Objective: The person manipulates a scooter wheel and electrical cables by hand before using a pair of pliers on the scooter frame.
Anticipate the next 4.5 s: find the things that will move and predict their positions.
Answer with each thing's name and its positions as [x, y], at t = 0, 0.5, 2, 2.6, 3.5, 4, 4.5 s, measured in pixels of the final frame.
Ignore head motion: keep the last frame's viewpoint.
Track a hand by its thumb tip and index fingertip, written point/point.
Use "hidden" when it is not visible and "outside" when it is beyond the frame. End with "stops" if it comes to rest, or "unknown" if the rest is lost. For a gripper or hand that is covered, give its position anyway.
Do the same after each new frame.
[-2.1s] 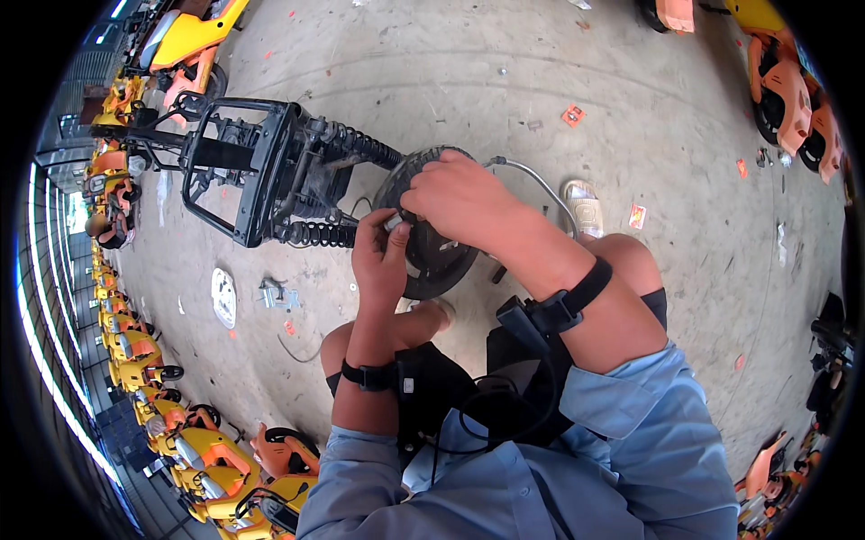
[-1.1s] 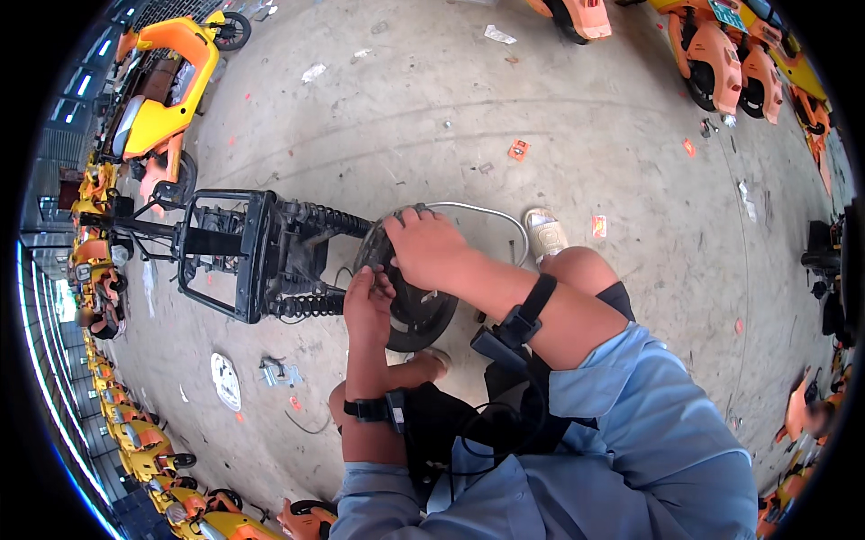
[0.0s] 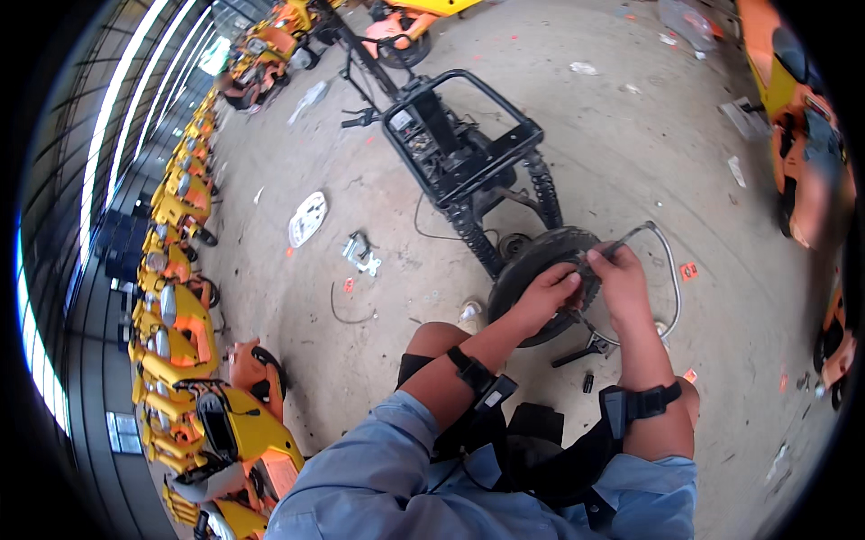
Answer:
grey motor cable with connector: [668, 251] [657, 242] [643, 259] [652, 243] [673, 265] [662, 262] [649, 248]
left hand: [572, 275]/[583, 278] [567, 272]/[579, 272] [542, 281]/[534, 277] [529, 254]/[555, 277] [554, 262]/[569, 277] [555, 263]/[572, 278] [537, 276]/[535, 276]
right hand: [591, 253]/[591, 251] [584, 248]/[583, 247] [554, 253]/[552, 257] [563, 248]/[561, 247] [575, 262]/[575, 264] [579, 259]/[579, 259] [551, 253]/[551, 256]

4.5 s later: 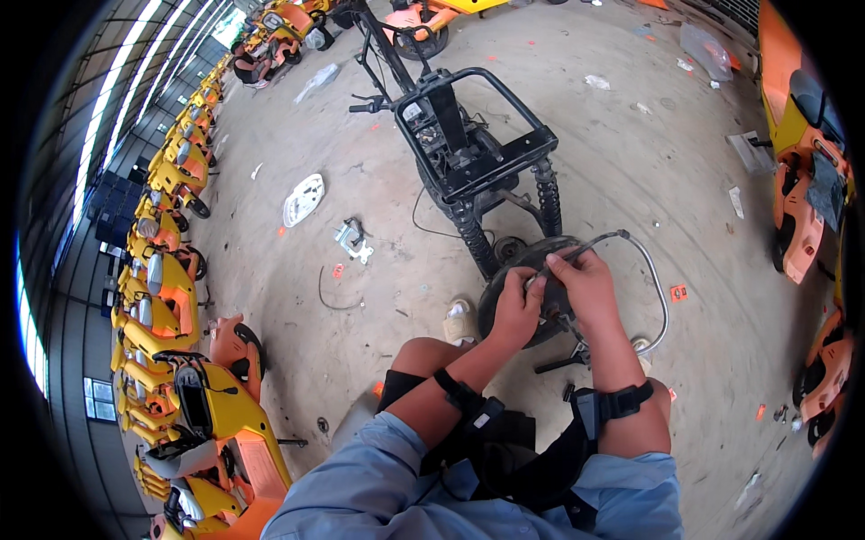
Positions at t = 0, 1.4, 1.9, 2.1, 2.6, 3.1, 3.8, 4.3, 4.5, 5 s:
grey motor cable with connector: [651, 267] [642, 277] [643, 273] [645, 276] [654, 285] [647, 272] [644, 261] [633, 249] [638, 247] [640, 255]
left hand: [538, 281]/[536, 280] [565, 292]/[557, 284] [578, 287]/[564, 270] [584, 289]/[571, 273] [590, 301]/[584, 295] [572, 299]/[578, 316] [554, 262]/[561, 266] [525, 244]/[528, 243] [518, 245]/[530, 251] [535, 253]/[552, 269]
right hand: [555, 259]/[555, 263] [581, 265]/[578, 268] [593, 257]/[590, 262] [595, 259]/[593, 265] [601, 280]/[602, 279] [583, 287]/[583, 284] [567, 247]/[567, 249] [540, 234]/[542, 235] [540, 240]/[542, 240] [565, 257]/[566, 254]

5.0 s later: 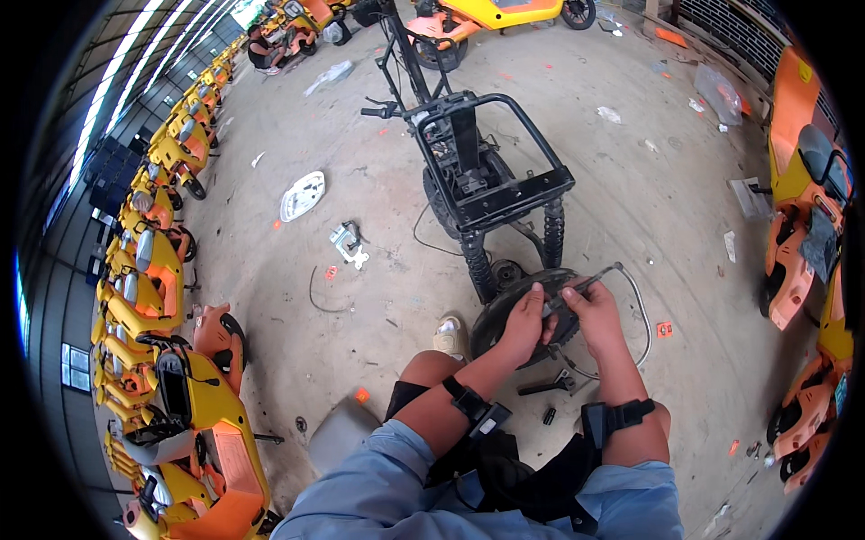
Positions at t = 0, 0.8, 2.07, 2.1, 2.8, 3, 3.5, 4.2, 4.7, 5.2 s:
grey motor cable with connector: [639, 297] [659, 349] [660, 322] [660, 321] [637, 308] [627, 318] [624, 320] [656, 349] [646, 303] [660, 326]
left hand: [539, 285]/[554, 301] [587, 319]/[584, 328] [558, 275]/[567, 287] [557, 274]/[566, 288] [544, 289]/[543, 318] [544, 303]/[539, 309] [557, 324]/[549, 312] [578, 335]/[582, 317] [542, 317]/[551, 315] [569, 321]/[567, 303]
right hand: [569, 292]/[570, 289] [604, 321]/[604, 320] [590, 276]/[588, 279] [589, 276]/[587, 278] [571, 291]/[570, 288] [565, 293]/[565, 293] [577, 302]/[576, 306] [600, 320]/[601, 321] [560, 307]/[564, 306] [609, 303]/[606, 304]

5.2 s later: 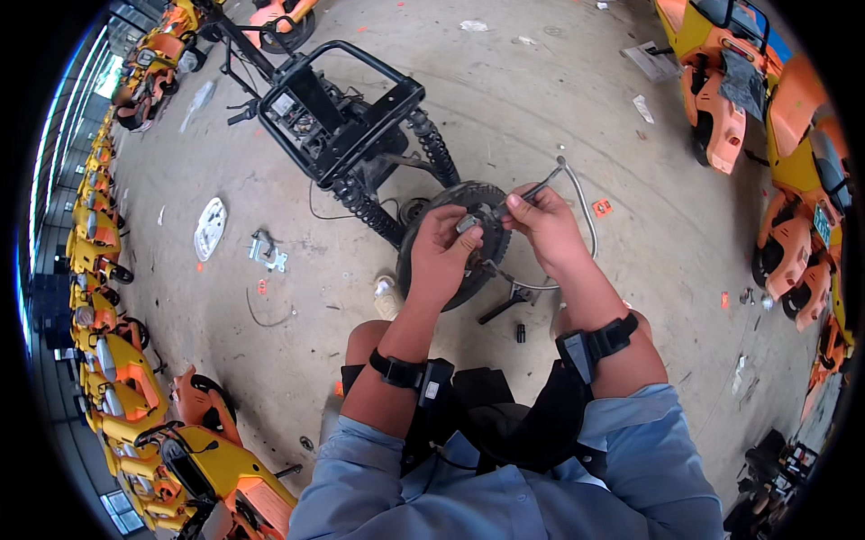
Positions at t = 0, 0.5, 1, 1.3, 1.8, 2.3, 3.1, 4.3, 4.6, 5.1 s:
grey motor cable with connector: [582, 201] [597, 214] [611, 228] [600, 204] [565, 181] [551, 202] [582, 240] [580, 227] [582, 229] [574, 215]
left hand: [477, 232]/[467, 214] [506, 234]/[494, 214] [504, 227]/[500, 214] [459, 200]/[473, 220] [414, 206]/[437, 232] [424, 228]/[426, 224] [488, 245]/[480, 224] [461, 241]/[453, 223] [470, 237]/[461, 217] [472, 224]/[461, 204]
right hand: [512, 197]/[511, 200] [525, 198]/[526, 203] [523, 200]/[530, 209] [489, 199]/[495, 201] [440, 203]/[449, 206] [438, 203]/[451, 216] [498, 213]/[503, 226] [472, 219]/[478, 230] [480, 209]/[482, 225] [479, 197]/[482, 213]

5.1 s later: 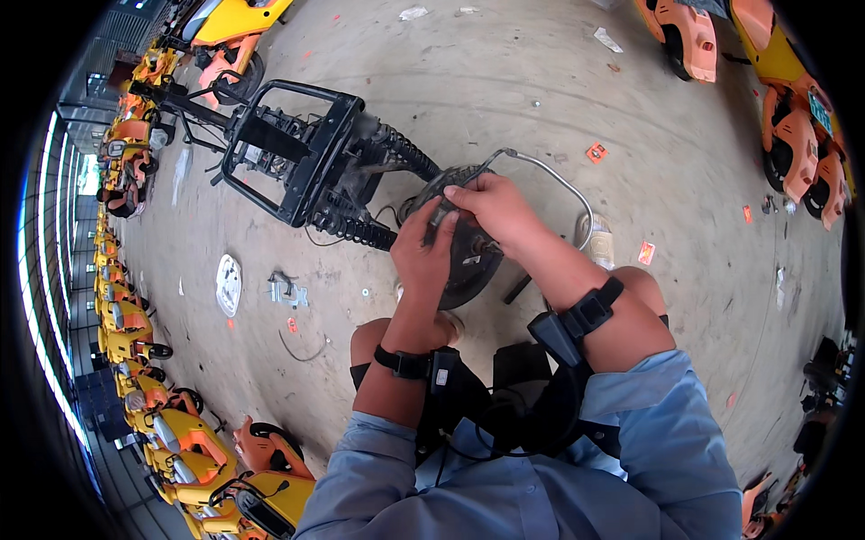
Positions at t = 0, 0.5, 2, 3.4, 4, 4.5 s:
grey motor cable with connector: [554, 174] [539, 170] [535, 176] [520, 158] [525, 157] [527, 152]
left hand: [451, 217]/[435, 200] [444, 219]/[430, 202] [464, 211]/[450, 198] [409, 214]/[434, 216] [411, 200]/[442, 223] [402, 204]/[428, 212]
right hand: [448, 188]/[459, 202] [448, 192]/[453, 202] [466, 184]/[470, 191] [440, 206]/[432, 202] [436, 199]/[431, 196] [423, 202]/[421, 202]

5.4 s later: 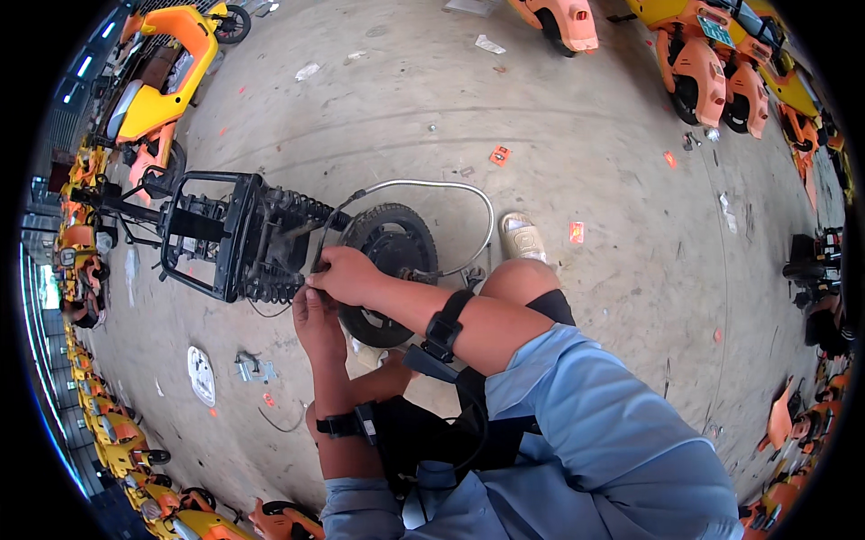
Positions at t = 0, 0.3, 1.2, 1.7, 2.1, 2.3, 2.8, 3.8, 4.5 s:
grey motor cable with connector: [441, 185] [448, 185] [454, 189] [422, 183] [417, 198] [420, 196] [449, 188] stops
left hand: [308, 293]/[313, 286] [319, 287]/[321, 272] [333, 270]/[341, 261] [297, 296]/[327, 293] [303, 300]/[314, 296] [317, 295]/[313, 289] [351, 272]/[341, 263] [364, 271]/[368, 261] [360, 258]/[347, 253]
right hand: [311, 282]/[320, 277] [320, 269]/[326, 267] [348, 247]/[354, 248] [314, 284]/[312, 279] [306, 284]/[319, 279] [313, 277]/[326, 276] [351, 244]/[350, 244] [367, 243]/[365, 244] [355, 231]/[357, 235]

